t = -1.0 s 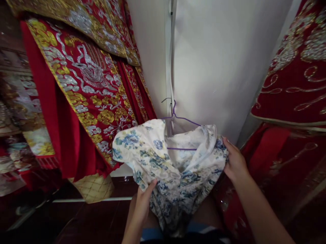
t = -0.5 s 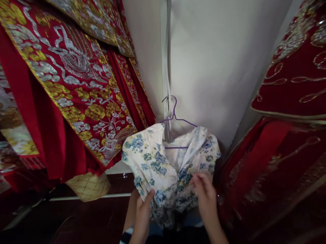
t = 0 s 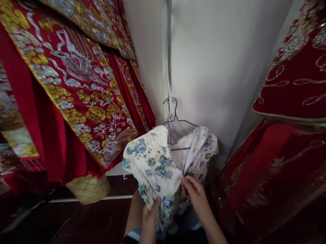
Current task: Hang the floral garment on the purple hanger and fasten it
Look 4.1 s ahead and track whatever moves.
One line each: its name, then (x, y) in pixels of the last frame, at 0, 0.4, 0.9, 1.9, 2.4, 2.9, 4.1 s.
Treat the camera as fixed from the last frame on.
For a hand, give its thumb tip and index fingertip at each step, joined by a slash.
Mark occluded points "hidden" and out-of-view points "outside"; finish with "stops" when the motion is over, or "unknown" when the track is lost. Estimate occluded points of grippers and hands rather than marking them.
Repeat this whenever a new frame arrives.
white floral garment: (166, 169) (165, 166) (167, 163) (175, 170) (166, 165) (181, 166) (200, 207)
right hand: (182, 178)/(182, 188) (180, 188)/(179, 201) (177, 181)/(176, 195) (178, 139)/(176, 147) (177, 163)/(176, 170) (186, 183)/(189, 193) (200, 186)/(193, 184)

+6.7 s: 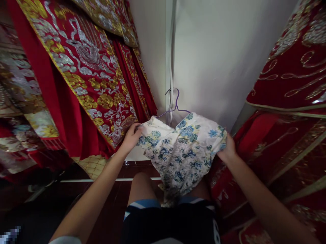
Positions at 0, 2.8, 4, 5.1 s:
white floral garment: (179, 150) (161, 151) (166, 146) (166, 142)

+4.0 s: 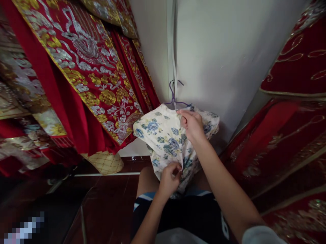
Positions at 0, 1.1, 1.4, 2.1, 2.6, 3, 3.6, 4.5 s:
white floral garment: (171, 141) (171, 137) (182, 138) (185, 165) (190, 187) (182, 162) (173, 151) (172, 153)
left hand: (179, 172)/(180, 172) (130, 111)/(132, 116) (147, 145)/(146, 148) (175, 153)/(177, 156) (183, 171)/(185, 166) unknown
right hand: (180, 111)/(180, 115) (178, 137)/(179, 140) (182, 149)/(184, 154) (194, 159)/(195, 162) (191, 181)/(185, 167) (191, 132)/(188, 129) (186, 128)/(188, 131) (186, 129)/(188, 133)

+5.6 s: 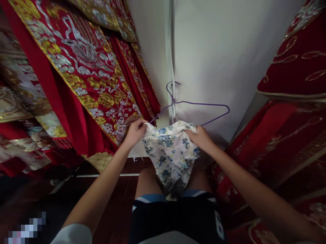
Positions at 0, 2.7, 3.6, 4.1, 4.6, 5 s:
white floral garment: (172, 152) (182, 135) (157, 183) (174, 161) (172, 145) (171, 149)
purple wire hanger: (177, 113) (150, 104) (154, 146) (188, 120) (175, 110) (177, 112)
right hand: (185, 130)/(188, 136) (223, 104)/(217, 98) (203, 146)/(197, 149) (240, 135)/(240, 141) (226, 117)/(224, 124) (219, 153)/(224, 153)

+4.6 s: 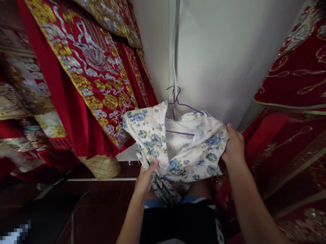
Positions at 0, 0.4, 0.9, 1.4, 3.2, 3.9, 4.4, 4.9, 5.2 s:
black smartphone: hidden hidden hidden hidden outside outside (209, 219) (210, 228) (208, 227)
left hand: (157, 160)/(153, 154) (164, 171)/(161, 164) (168, 175)/(165, 169) (173, 172)/(173, 166) (177, 172)/(175, 174) (176, 172)/(173, 174) stops
right hand: (226, 124)/(224, 130) (218, 159)/(223, 158) (181, 163)/(185, 173) (176, 169)/(177, 178) outside unknown

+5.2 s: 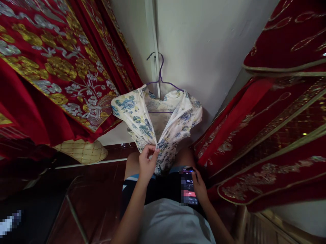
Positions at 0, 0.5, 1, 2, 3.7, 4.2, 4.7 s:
white floral garment: (156, 127) (157, 127) (156, 123) (156, 122) (169, 154) (177, 146) (153, 140)
left hand: (159, 149)/(157, 151) (159, 150)/(157, 151) (160, 150)/(161, 150) (167, 147)/(170, 149) (173, 139)/(176, 141) (169, 153)/(171, 154) (129, 127)/(125, 137)
right hand: (193, 173)/(191, 169) (197, 170)/(194, 170) (160, 149)/(162, 153) (169, 90)/(171, 97) unknown

